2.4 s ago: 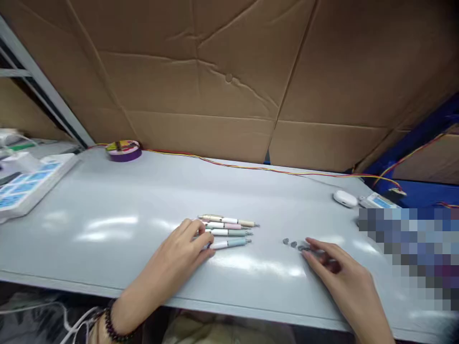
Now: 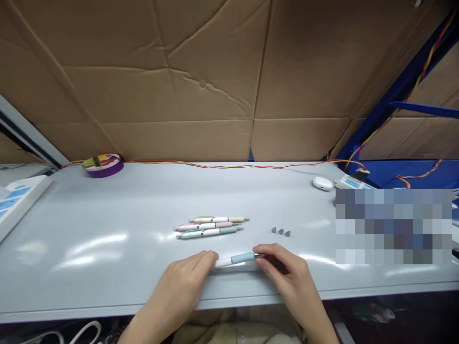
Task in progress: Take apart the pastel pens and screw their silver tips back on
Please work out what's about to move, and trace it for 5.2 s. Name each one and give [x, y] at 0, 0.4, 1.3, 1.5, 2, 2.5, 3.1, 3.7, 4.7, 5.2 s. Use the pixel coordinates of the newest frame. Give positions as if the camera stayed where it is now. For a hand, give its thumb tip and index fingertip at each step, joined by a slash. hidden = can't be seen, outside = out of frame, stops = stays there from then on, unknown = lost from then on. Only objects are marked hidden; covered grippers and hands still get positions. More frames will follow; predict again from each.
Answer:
pastel blue pen: [221, 262] [222, 264] [223, 262] [225, 261] [227, 270] [210, 324] [141, 322] [160, 303] [284, 219] [287, 221]
pastel green pen: [210, 232] [210, 232] [210, 232] [210, 232] [210, 232] [210, 232] [210, 232] [210, 232] [210, 232] [211, 248]
silver pen tip: [258, 255] [258, 259] [257, 260] [259, 260] hidden hidden [204, 303] [212, 291] hidden hidden
left hand: [205, 264]/[215, 270] [205, 266]/[215, 272] [208, 266]/[218, 266] [211, 264]/[218, 263] [215, 281]/[216, 267] [113, 339]/[172, 320] [73, 333]/[117, 304] [101, 299]/[136, 295] [212, 250]/[218, 236] [212, 253]/[218, 244]
right hand: [259, 256]/[252, 256] [259, 257]/[251, 255] [258, 259]/[256, 266] [260, 260]/[256, 263] [262, 255]/[272, 280] [261, 282]/[255, 302] [273, 304]/[264, 265] [216, 310]/[212, 278] [303, 227]/[300, 215] [291, 236]/[288, 235]

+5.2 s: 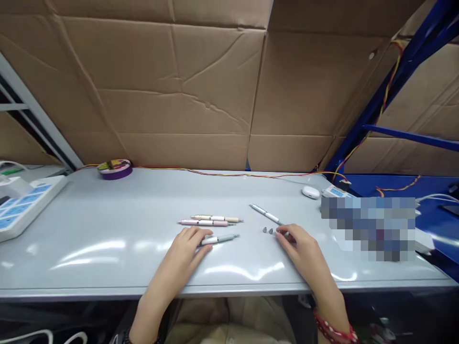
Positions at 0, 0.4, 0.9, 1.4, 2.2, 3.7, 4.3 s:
pastel green pen: [208, 241] [209, 243] [211, 243] [215, 247] [216, 258] [214, 263] [214, 266]
silver pen tip: [278, 232] [251, 236] [249, 241] [248, 246] [246, 257] hidden [244, 266]
left hand: [209, 244]/[214, 238] [210, 243]/[213, 245] [210, 244]/[213, 245] [211, 248]/[217, 247] [213, 254]/[221, 261] [216, 259]/[211, 277] [216, 260]/[209, 278]
right hand: [278, 233]/[277, 234] [255, 239]/[250, 238] [253, 244]/[247, 241] [250, 251]/[245, 247] [252, 258]/[245, 259] [248, 263]/[241, 265] [244, 272]/[247, 275]

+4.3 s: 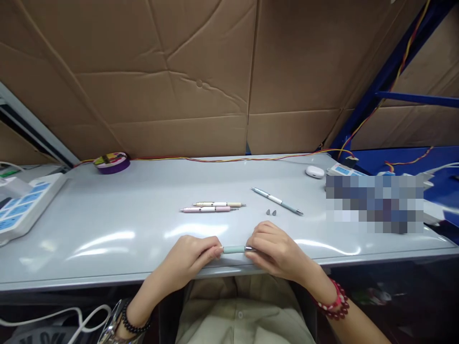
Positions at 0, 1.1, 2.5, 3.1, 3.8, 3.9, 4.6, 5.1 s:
left hand: [220, 245]/[214, 262] [220, 242]/[215, 257] [221, 242]/[216, 256] [222, 245]/[217, 260] [222, 244]/[218, 255] [222, 243]/[218, 255] [222, 244]/[219, 255] [221, 247]/[226, 232]
right hand: [248, 254]/[252, 257] [245, 245]/[251, 251] [248, 244]/[243, 241] [247, 249]/[252, 254] [247, 247]/[247, 250] [244, 251]/[242, 239] [244, 249]/[244, 245] [247, 242]/[249, 248]

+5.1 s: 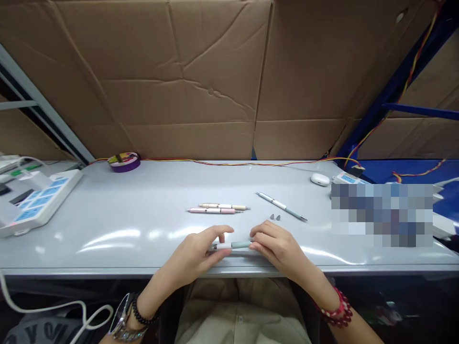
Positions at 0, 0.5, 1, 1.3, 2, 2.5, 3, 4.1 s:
pastel green pen: [224, 247] [231, 252] [221, 259] [220, 258] [219, 253] [248, 229] [274, 204] [271, 203]
pastel pink pen: [214, 210] [214, 210] [214, 210] [214, 210] [214, 210] [214, 210] [214, 210] [214, 224]
silver pen tip: [254, 249] [256, 252] [258, 256] [256, 253] [253, 249] [284, 228] hidden hidden
left hand: [227, 247]/[231, 233] [214, 281]/[231, 267] [195, 245]/[208, 258] [196, 246]/[210, 256] [210, 237]/[211, 251] [213, 228]/[211, 238] [215, 232]/[216, 214] [213, 230]/[218, 223]
right hand: [252, 243]/[253, 249] [257, 237]/[255, 235] [249, 263]/[253, 263] [248, 258]/[251, 258] [244, 251]/[248, 252] [275, 230]/[273, 226] [290, 210]/[284, 208] [280, 221]/[275, 219]

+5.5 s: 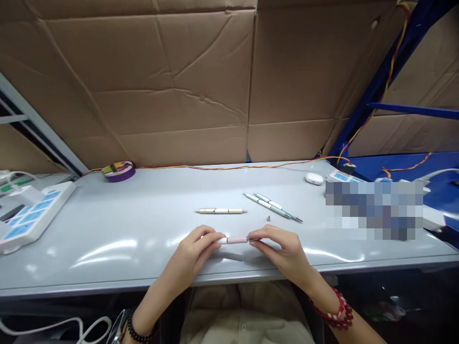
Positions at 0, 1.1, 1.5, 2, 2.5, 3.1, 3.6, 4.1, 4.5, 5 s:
pastel pink pen: [220, 241] [223, 247] [220, 244] [222, 253] [222, 257] [254, 202] [267, 203] stops
pastel cream pen: [221, 211] [221, 211] [221, 211] [221, 211] [221, 211] [221, 211] [221, 211] [217, 216] [216, 230] [219, 236]
silver pen tip: [252, 240] [250, 242] [250, 243] [252, 246] [254, 248] [284, 214] [284, 212] stops
silver pen tip: [268, 219] [268, 219] [268, 219] [268, 219] [268, 219] [268, 219] [268, 219] [261, 222] [255, 224] [251, 232]
left hand: [216, 242]/[225, 240] [220, 247]/[229, 245] [219, 245]/[227, 244] [219, 257]/[224, 251] [200, 268]/[219, 273] [207, 234]/[214, 227] [213, 235]/[219, 231] [209, 217]/[210, 224] [208, 234]/[212, 236] [210, 237]/[216, 239]
right hand: [253, 242]/[247, 238] [251, 243]/[256, 259] [250, 246]/[247, 247] [251, 247]/[252, 258] [250, 253]/[246, 253] [280, 217]/[277, 209] [282, 215]/[279, 210] [272, 220]/[269, 222] [263, 228]/[259, 227] [256, 236]/[249, 235]

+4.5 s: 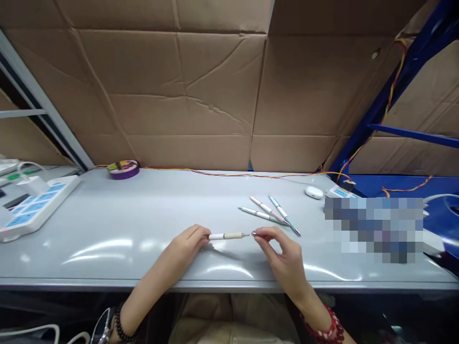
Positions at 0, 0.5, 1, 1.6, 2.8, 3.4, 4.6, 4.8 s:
pastel cream pen: [215, 236] [218, 242] [216, 255] [219, 257] [217, 260] [216, 255] [214, 269] [215, 265]
silver pen tip: [254, 233] [249, 241] [250, 247] [251, 255] hidden [247, 252] [248, 265] [248, 260]
left hand: [207, 240]/[211, 241] [208, 243]/[215, 246] [213, 251]/[206, 261] [215, 248]/[207, 264] [214, 249]/[206, 267] [213, 245]/[205, 265] [177, 234]/[208, 273] [177, 231]/[208, 266]
right hand: [262, 238]/[259, 236] [254, 245]/[247, 244] [248, 255]/[243, 254] [246, 259]/[241, 246] [243, 254]/[251, 271] [238, 265]/[235, 248] [244, 268]/[243, 268] [244, 265]/[242, 265]

